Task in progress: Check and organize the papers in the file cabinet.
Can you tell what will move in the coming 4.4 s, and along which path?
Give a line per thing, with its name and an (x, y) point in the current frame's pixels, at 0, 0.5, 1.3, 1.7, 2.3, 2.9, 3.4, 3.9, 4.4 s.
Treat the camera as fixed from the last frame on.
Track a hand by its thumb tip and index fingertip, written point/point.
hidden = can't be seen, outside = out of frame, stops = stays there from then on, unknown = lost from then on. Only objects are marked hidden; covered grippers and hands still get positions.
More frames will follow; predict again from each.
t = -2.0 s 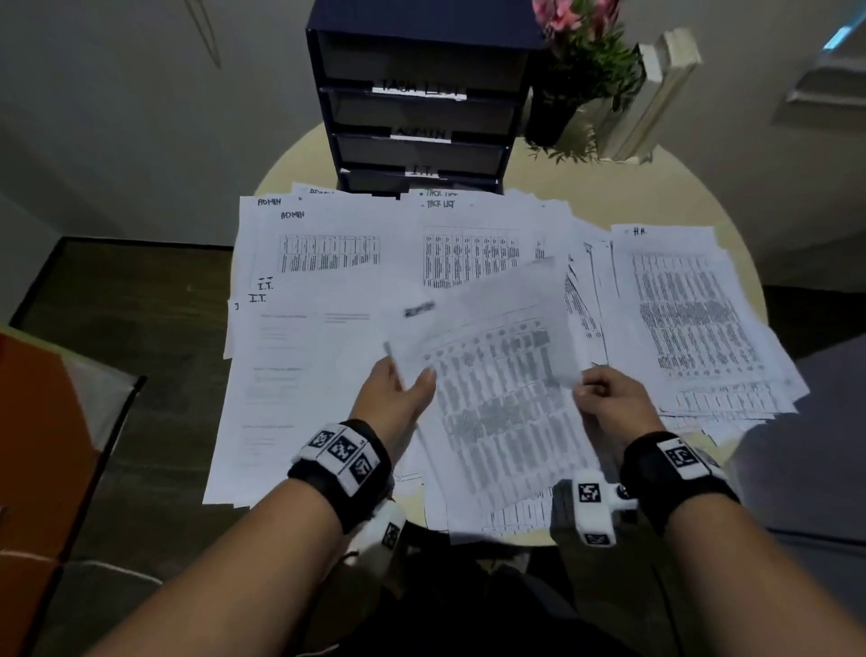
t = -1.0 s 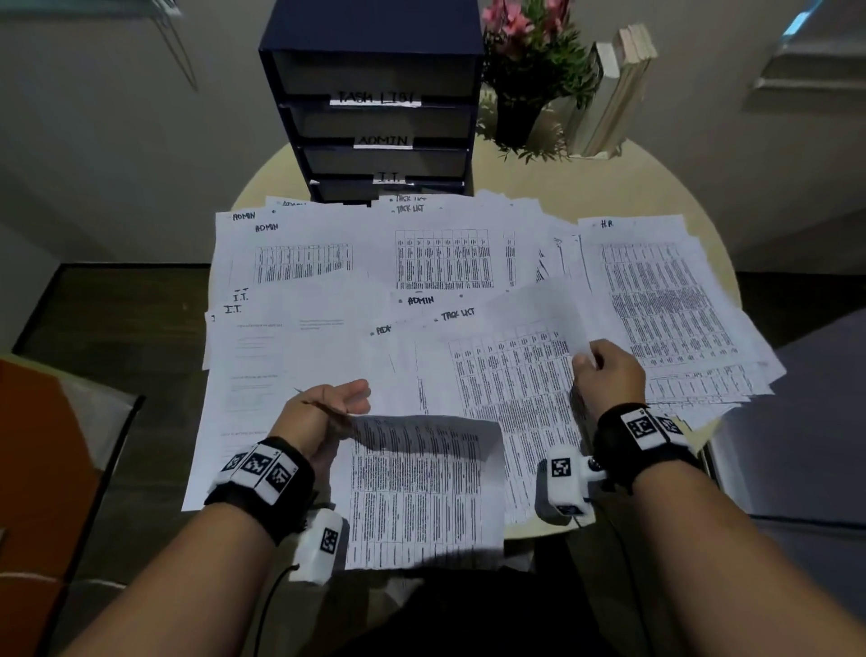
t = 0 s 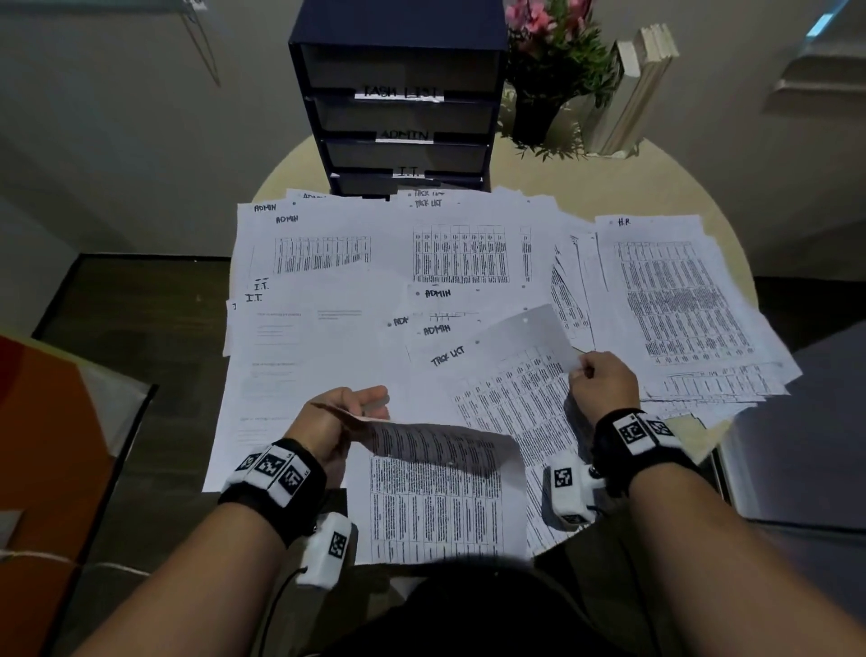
printed sheet marked ADMIN: (436, 488) (458, 506) (459, 466) (453, 459) (454, 390) (489, 419) (484, 333) (415, 301) (415, 319)
printed sheet marked TASK LIST: (517, 406) (501, 426) (547, 442) (551, 398) hidden hidden hidden hidden hidden
loose sheets marked ADMIN: (467, 312) (467, 312) (467, 312) (467, 312) (531, 231) (571, 182) hidden hidden hidden
stack of sheets marked I.T.: (298, 368) (298, 368) (298, 368) (298, 368) (298, 368) (298, 368) (298, 368) (275, 385) (305, 379)
left hand: (359, 425)/(356, 419) (392, 432)/(394, 424) (395, 423)/(403, 399) (402, 404)/(400, 394) (371, 358)/(370, 346) (404, 387)/(396, 349) (372, 312)/(394, 305) (302, 337)/(284, 311) (276, 412)/(276, 392)
right hand: (576, 370)/(571, 370) (550, 366)/(554, 372) (558, 388)/(553, 347) (600, 358)/(598, 364) (595, 307)/(570, 297) (646, 240)/(617, 217) (563, 289)/(561, 274) (485, 323)/(481, 313) (488, 349)/(486, 345)

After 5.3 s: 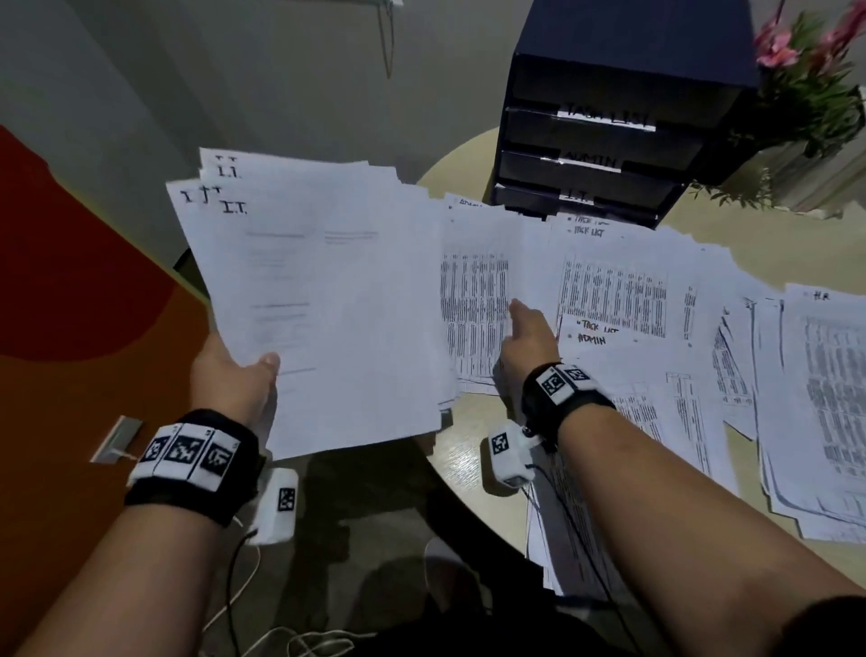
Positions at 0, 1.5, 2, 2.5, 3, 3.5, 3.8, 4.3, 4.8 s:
printed sheet marked ADMIN: (471, 305) (565, 269) stops
printed sheet marked TASK LIST: hidden (660, 477) (686, 487) (691, 493) (657, 573) (665, 565) (679, 557) (709, 499) (676, 508)
stack of sheets marked I.T.: (325, 301) (532, 416) stops
printed sheet marked ADMIN: hidden (605, 346) (630, 377) (655, 410) (682, 445) (730, 439) (733, 432) (711, 351) (542, 380)
left hand: (267, 352)/(248, 329) (583, 453)/(565, 403) (580, 446)/(576, 403) (610, 421)/(589, 396) (582, 457)/(610, 460) (587, 466)/(616, 457) (601, 469)/(624, 443) (613, 423)/(615, 417) (500, 375)/(505, 347)
right hand: (515, 338)/(516, 302) (727, 458)/(738, 464) (770, 465)/(781, 478) (784, 463)/(771, 452) (759, 469)/(778, 456) (834, 453)/(815, 456) (830, 452)/(826, 448) (861, 420)/(846, 417) (786, 480)/(791, 440)

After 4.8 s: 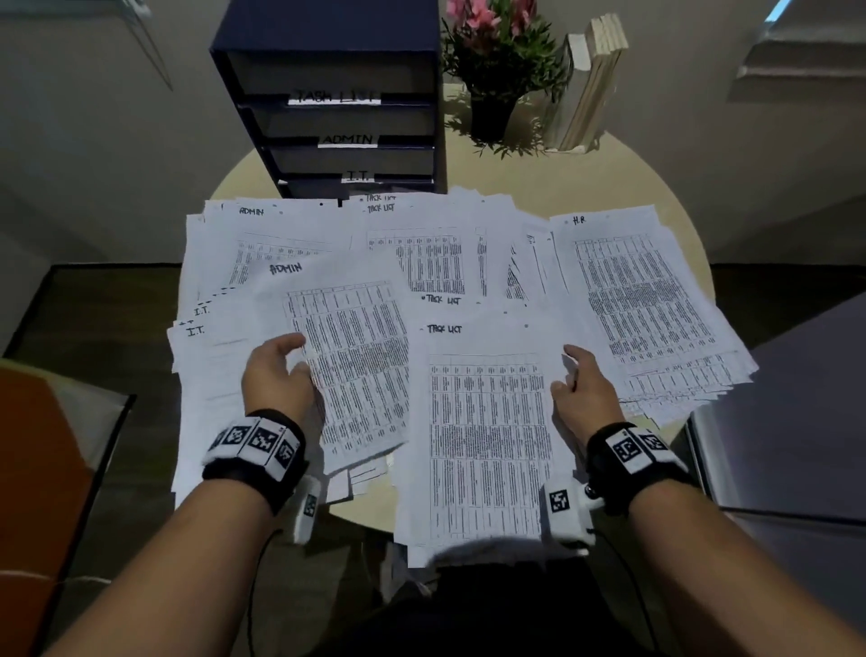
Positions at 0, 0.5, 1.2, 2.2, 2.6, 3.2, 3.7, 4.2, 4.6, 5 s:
printed sheet marked TASK LIST: (490, 436) (468, 438) (484, 443) (515, 408) (491, 438) (516, 458) (523, 440) (520, 425) (516, 344) (516, 344)
printed sheet marked ADMIN: (345, 359) (271, 259) (276, 259) (261, 264) stops
pair of sheets marked ADMIN: hidden hidden (415, 379) (419, 376) (464, 350) (464, 363) (453, 343) (424, 353) (330, 261) (372, 286)
left hand: (300, 366)/(301, 338) (195, 309)/(213, 257) (291, 291)/(288, 272) (369, 338)/(372, 336) (399, 353)/(404, 355) (419, 379)/(409, 336) (417, 349)/(412, 356) (386, 340)/(373, 333) (237, 249)/(233, 238) (283, 291)/(276, 289)
right hand: (561, 384)/(563, 349) (551, 380)/(554, 349) (578, 424)/(564, 402) (576, 371)/(577, 361) (553, 392)/(543, 379) (571, 411)/(567, 406) (585, 405)/(585, 390) (604, 386)/(606, 369) (544, 316)/(573, 261) (426, 306)/(424, 290)

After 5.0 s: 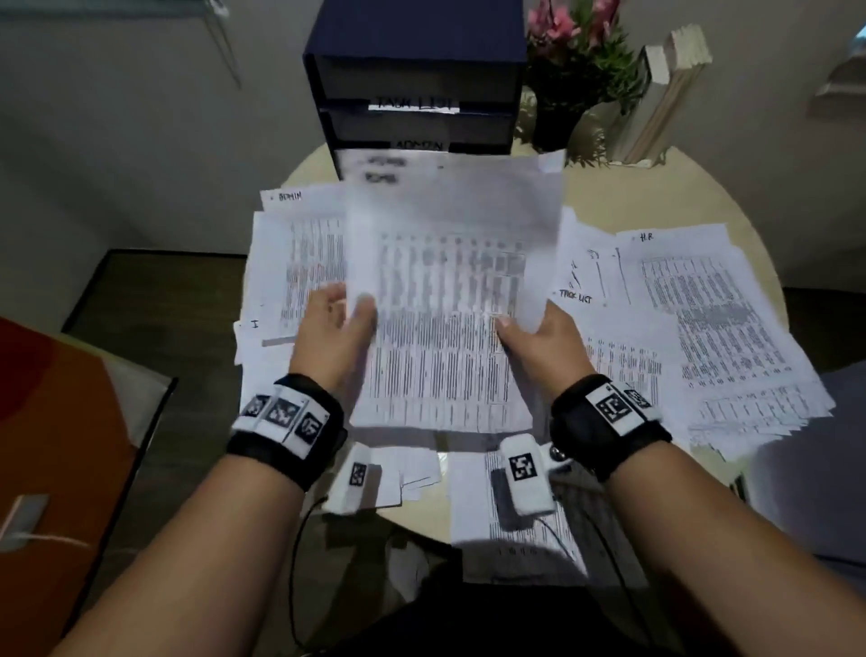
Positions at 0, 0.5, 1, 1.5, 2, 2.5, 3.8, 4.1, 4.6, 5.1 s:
printed sheet marked TASK LIST: (625, 359) (625, 359) (584, 389) (595, 392) (613, 479) (605, 478) hidden hidden hidden hidden
pair of sheets marked ADMIN: (447, 295) (314, 234) (326, 264) (333, 267) stops
bunch of sheets marked TASK LIST: (507, 522) (507, 522) (507, 522) (507, 522) (622, 453) (618, 469) (608, 493) (615, 484) (609, 485) (624, 465)
printed sheets marked H.R.: hidden hidden hidden hidden hidden hidden (535, 343) (535, 343) (535, 343) (494, 415)
left hand: (363, 295)/(353, 292) (263, 308)/(248, 289) (356, 303)/(357, 287) (476, 389)/(464, 342) (473, 366)/(483, 377) (466, 373)/(461, 357) (480, 368)/(481, 368) (468, 377)/(481, 375) (472, 380)/(474, 364) (464, 372)/(459, 364)
right hand: (500, 319)/(499, 302) (519, 318)/(515, 302) (628, 367)/(631, 357) (660, 381)/(675, 351) (626, 419)/(623, 407) (635, 417)/(649, 369) (627, 456)/(626, 433) (626, 434)/(624, 389) (631, 424)/(635, 391) (662, 405)/(661, 374)

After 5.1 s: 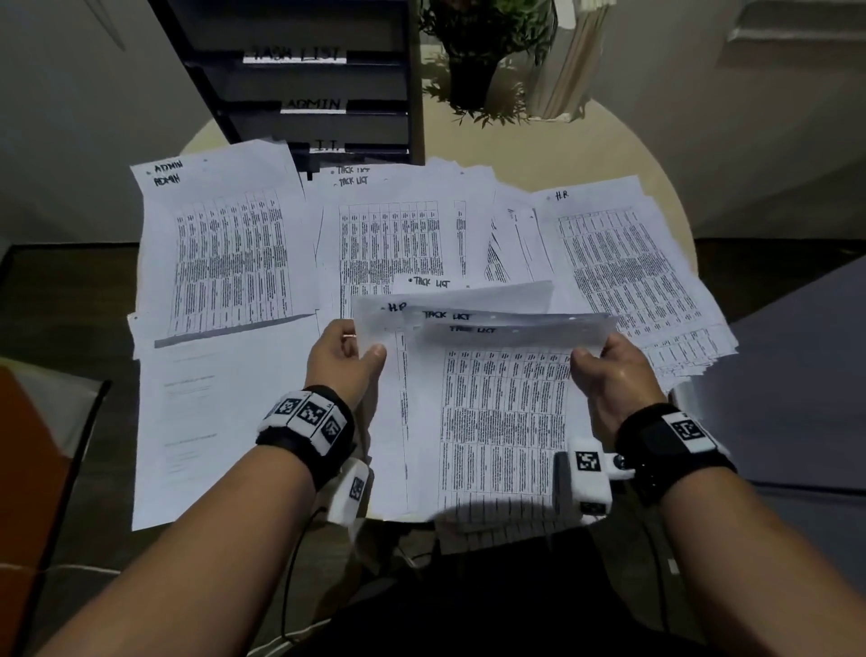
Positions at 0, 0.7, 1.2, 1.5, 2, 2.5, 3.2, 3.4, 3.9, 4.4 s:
bunch of sheets marked TASK LIST: (503, 423) (491, 442) (493, 443) (499, 457) (501, 456) (526, 463) (509, 455) (508, 445) (546, 454) (584, 452)
printed sheets marked H.R.: (406, 386) (435, 319) (446, 318) (447, 369) (456, 337) (453, 376) (447, 350) (443, 321) (527, 246) (618, 276)
left hand: (377, 344)/(369, 337) (400, 355)/(393, 348) (373, 342)/(363, 353) (381, 341)/(380, 326) (392, 346)/(392, 353) (387, 368)/(379, 342) (405, 391)/(386, 346) (392, 367)/(377, 331) (450, 241)/(410, 224) (536, 216)/(528, 227)
right hand: (574, 358)/(571, 329) (546, 366)/(541, 342) (547, 371)/(541, 347) (556, 384)/(563, 365) (555, 378)/(562, 365) (580, 393)/(586, 375) (550, 383)/(559, 365) (561, 372)/(554, 340) (605, 374)/(605, 355) (648, 379)/(656, 378)

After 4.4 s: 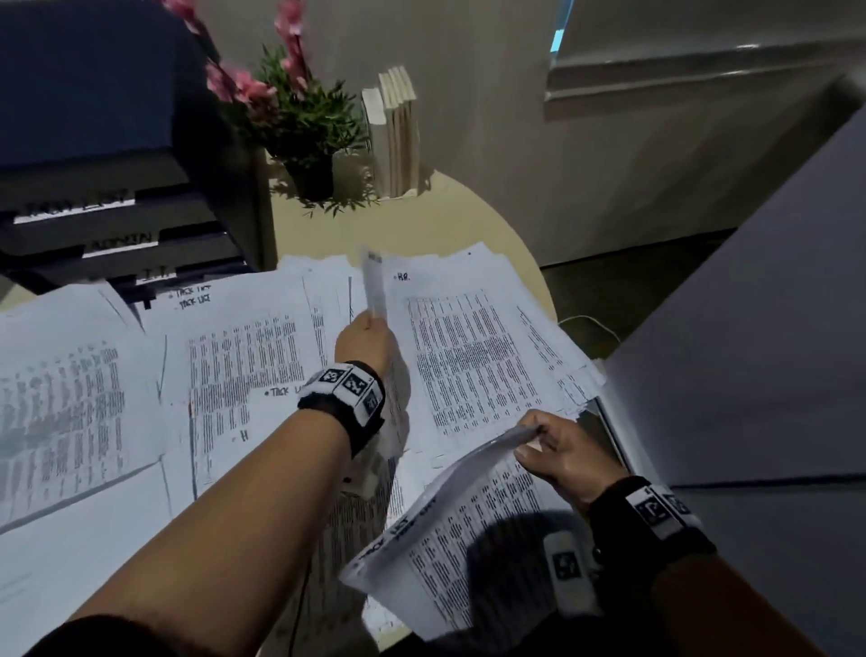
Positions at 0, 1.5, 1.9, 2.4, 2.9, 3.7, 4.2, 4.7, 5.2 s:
bunch of sheets marked TASK LIST: (474, 542) (385, 555) (383, 555) (347, 564) (370, 583) (400, 519) (411, 521) (391, 452) (499, 407)
printed sheets marked H.R.: (246, 436) (246, 436) (246, 436) (280, 432) (311, 427) (300, 373) (333, 384) (269, 367) (394, 356)
left hand: (374, 309)/(377, 316) (263, 491)/(269, 473) (292, 485)/(283, 470) (237, 542)/(252, 503) (247, 490)/(251, 426) (270, 447)/(259, 439) (249, 416)/(267, 415) (305, 405)/(304, 399) (375, 352)/(369, 337)
right hand: (514, 450)/(519, 450) (439, 457)/(430, 437) (434, 456)/(425, 428) (400, 473)/(398, 432) (411, 492)/(410, 466) (438, 428)/(430, 400) (445, 428)/(436, 410) (447, 380)/(441, 359) (568, 354)/(571, 356)

